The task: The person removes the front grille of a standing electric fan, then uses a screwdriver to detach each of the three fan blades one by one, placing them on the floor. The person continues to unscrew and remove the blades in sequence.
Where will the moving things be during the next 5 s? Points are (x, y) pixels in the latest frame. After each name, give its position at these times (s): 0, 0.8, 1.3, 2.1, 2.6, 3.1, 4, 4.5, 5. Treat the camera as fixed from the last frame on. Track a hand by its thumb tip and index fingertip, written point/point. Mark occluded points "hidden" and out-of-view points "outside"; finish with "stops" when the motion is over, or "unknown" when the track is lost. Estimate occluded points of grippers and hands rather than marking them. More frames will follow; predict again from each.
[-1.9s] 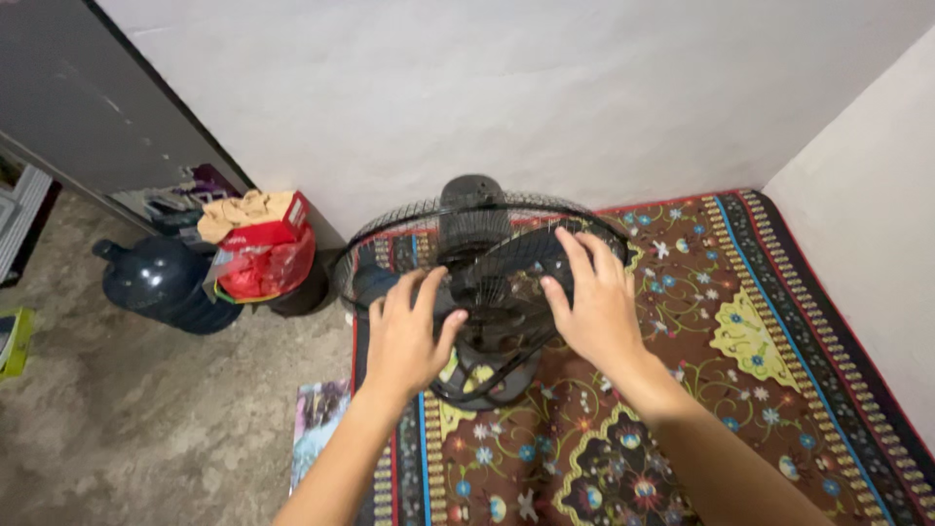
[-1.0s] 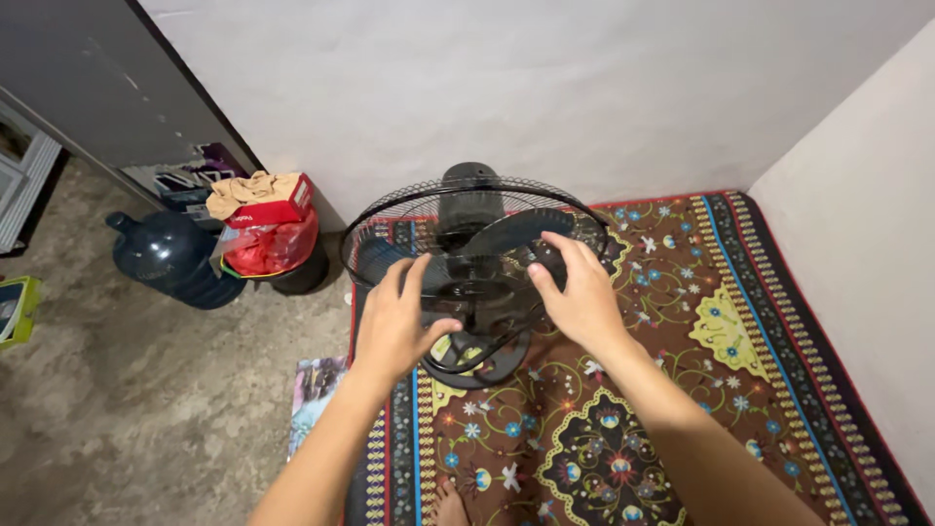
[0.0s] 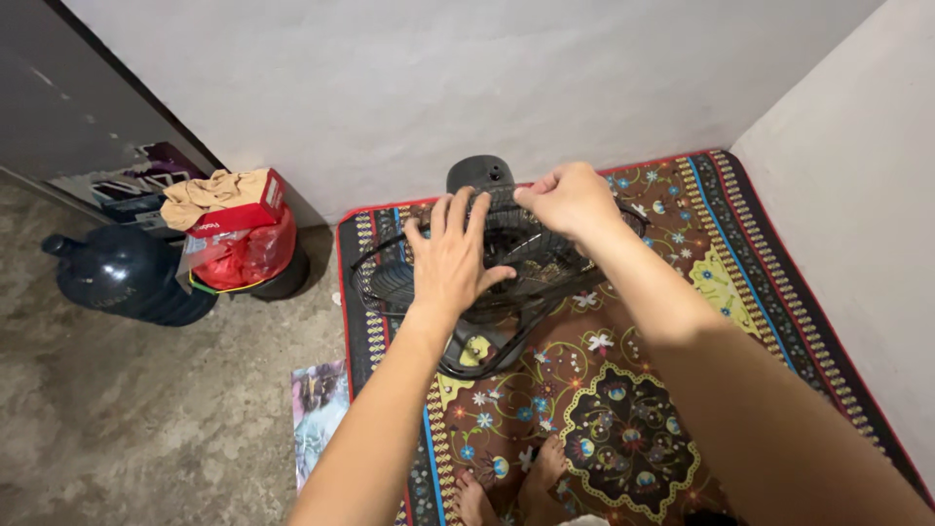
left hand: (511, 277)/(482, 192) (509, 274)/(482, 198) (516, 268)/(489, 193) (568, 265)/(595, 194) (628, 194)/(641, 150) (629, 204)/(644, 171) (623, 203)/(642, 171) (630, 206)/(651, 174) (628, 212)/(645, 179)
right hand: (519, 196)/(539, 202) (502, 199)/(531, 211) (495, 171)/(509, 170) (647, 177)/(651, 171) (661, 185)/(652, 181) (658, 177)/(651, 189) (640, 181)/(641, 201) (646, 182)/(649, 204) (734, 158)/(718, 170)

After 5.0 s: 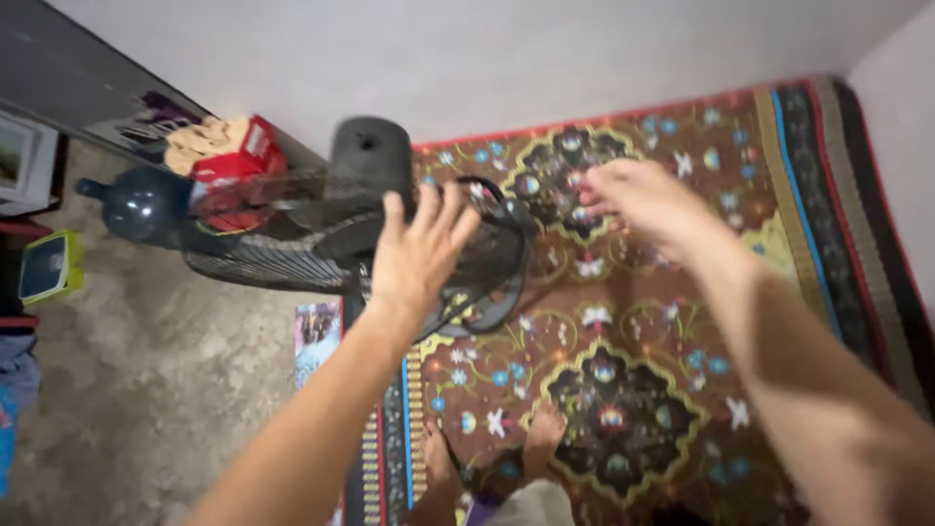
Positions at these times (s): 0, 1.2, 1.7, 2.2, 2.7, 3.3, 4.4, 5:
left hand: (443, 239)/(462, 200) (512, 230)/(520, 201) (512, 245)/(523, 218) (508, 253)/(516, 228) (487, 278)/(505, 241) (294, 325)/(219, 303) (345, 311)/(268, 281) (336, 310)/(268, 277)
right hand: (591, 175)/(581, 184) (519, 237)/(512, 235) (514, 232)/(509, 236) (512, 224)/(508, 232) (540, 212)/(518, 216) (233, 249)/(214, 218) (276, 281)/(268, 288) (264, 278)/(259, 277)

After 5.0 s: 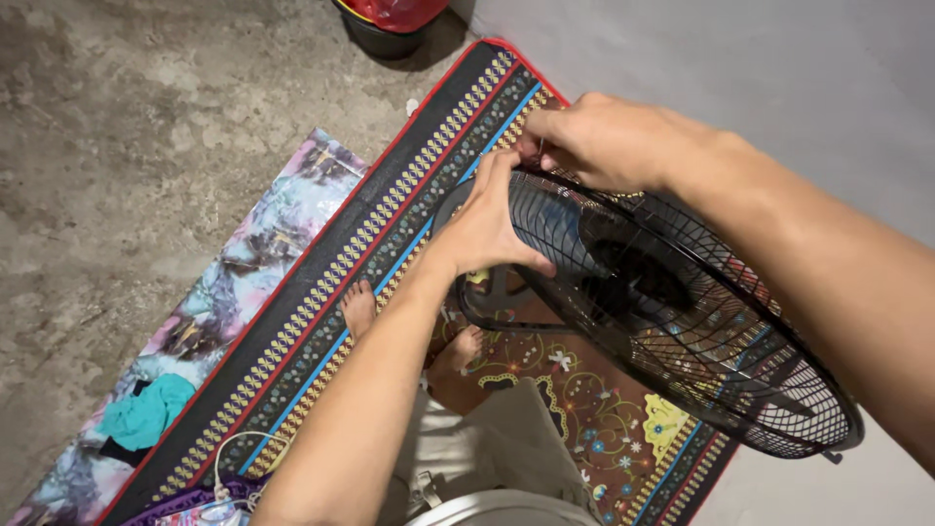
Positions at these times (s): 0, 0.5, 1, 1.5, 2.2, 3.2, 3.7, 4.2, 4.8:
round black wire front fan grille: (657, 319) (657, 319) (657, 319) (657, 319) (657, 319) (673, 305) (827, 352) (760, 368) (829, 438)
left hand: (550, 270)/(522, 149) (545, 267)/(512, 152) (535, 269)/(514, 152) (540, 260)/(513, 143) (541, 252)/(476, 147) (582, 203)/(507, 114) (643, 188)/(603, 121) (622, 193)/(599, 138) (647, 220)/(613, 205)
right hand: (548, 166)/(536, 151) (546, 169)/(537, 152) (538, 167)/(529, 147) (556, 156)/(535, 138) (540, 148)/(492, 147) (598, 104)/(586, 61) outside (802, 476)/(812, 474) (818, 473)/(834, 473)

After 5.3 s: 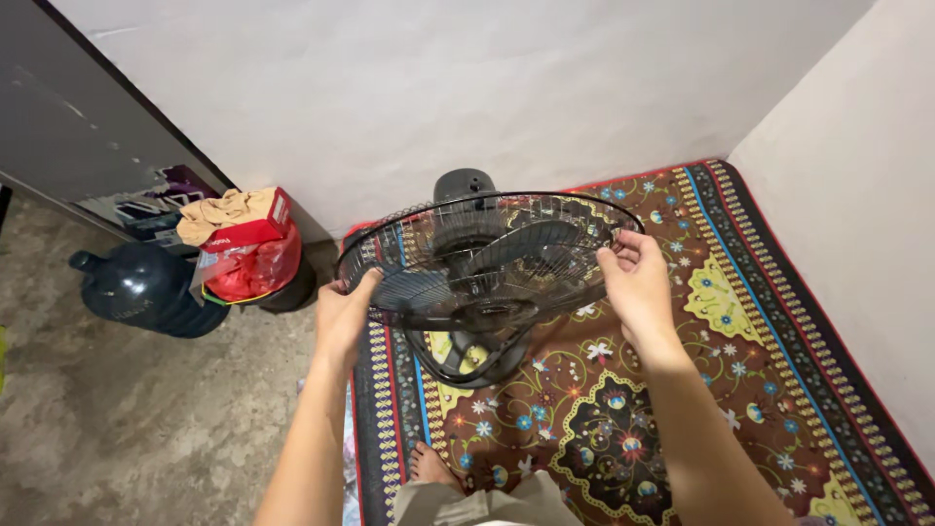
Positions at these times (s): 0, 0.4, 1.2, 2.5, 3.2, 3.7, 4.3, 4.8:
round black wire front fan grille: (489, 275) (492, 290) (564, 346) (672, 364) (668, 375) (676, 337) stops
left hand: (375, 270)/(367, 280) (389, 284)/(376, 294) (489, 312)/(444, 287) (625, 343)/(612, 330) (639, 377)/(628, 368) (583, 363)/(575, 359) (493, 420)/(494, 418) (466, 453)/(466, 450)
right hand: (601, 253)/(618, 238) (588, 275)/(629, 249) (665, 404)/(712, 371) (778, 401)/(763, 408) (726, 394)/(726, 402) (629, 362)/(626, 367) (540, 403)/(540, 409) (502, 429)/(506, 423)

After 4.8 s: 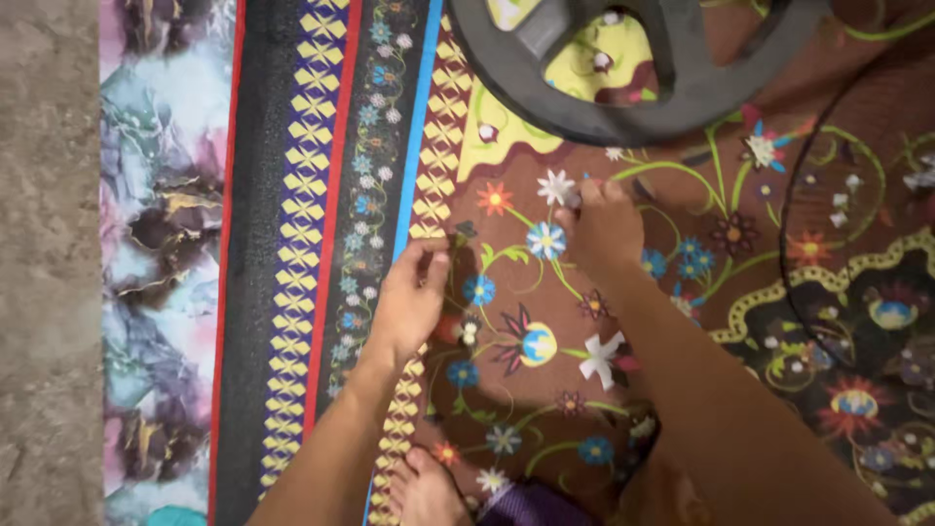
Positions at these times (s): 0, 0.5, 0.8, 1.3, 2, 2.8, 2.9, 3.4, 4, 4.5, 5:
left hand: (444, 256)/(445, 244) (398, 237)/(409, 213) unknown
right hand: (564, 212)/(583, 199) (535, 227)/(556, 199) unknown

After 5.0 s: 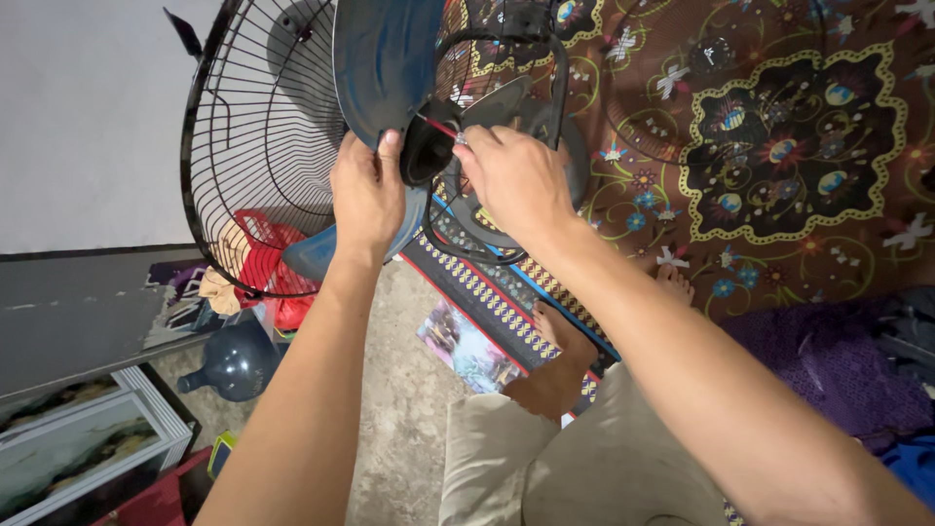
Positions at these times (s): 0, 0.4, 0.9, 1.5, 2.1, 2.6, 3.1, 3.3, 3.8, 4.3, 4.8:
small red screwdriver with clear handle: (456, 136) (459, 134) (451, 128) (432, 142) (413, 169) (409, 173) (412, 185) (411, 175) (410, 179) (411, 187) (409, 194)
left hand: (390, 130)/(391, 127) (389, 127)/(391, 122) (383, 113)/(382, 102) (374, 135)/(375, 128) (361, 163)/(367, 173) (352, 177)/(356, 193) (356, 182)/(359, 196) (359, 182)/(360, 195) (359, 182)/(361, 196) (360, 183)/(363, 198) (358, 187)/(361, 203)
right hand: (458, 149)/(472, 151) (465, 130)/(473, 153) (460, 114)/(451, 152) (438, 143)/(455, 165) (413, 169)/(424, 172) (413, 171)/(418, 173) (417, 194)/(424, 183) (414, 172)/(428, 176) (410, 179)/(425, 175) (417, 191)/(430, 183) (413, 202)/(414, 185)

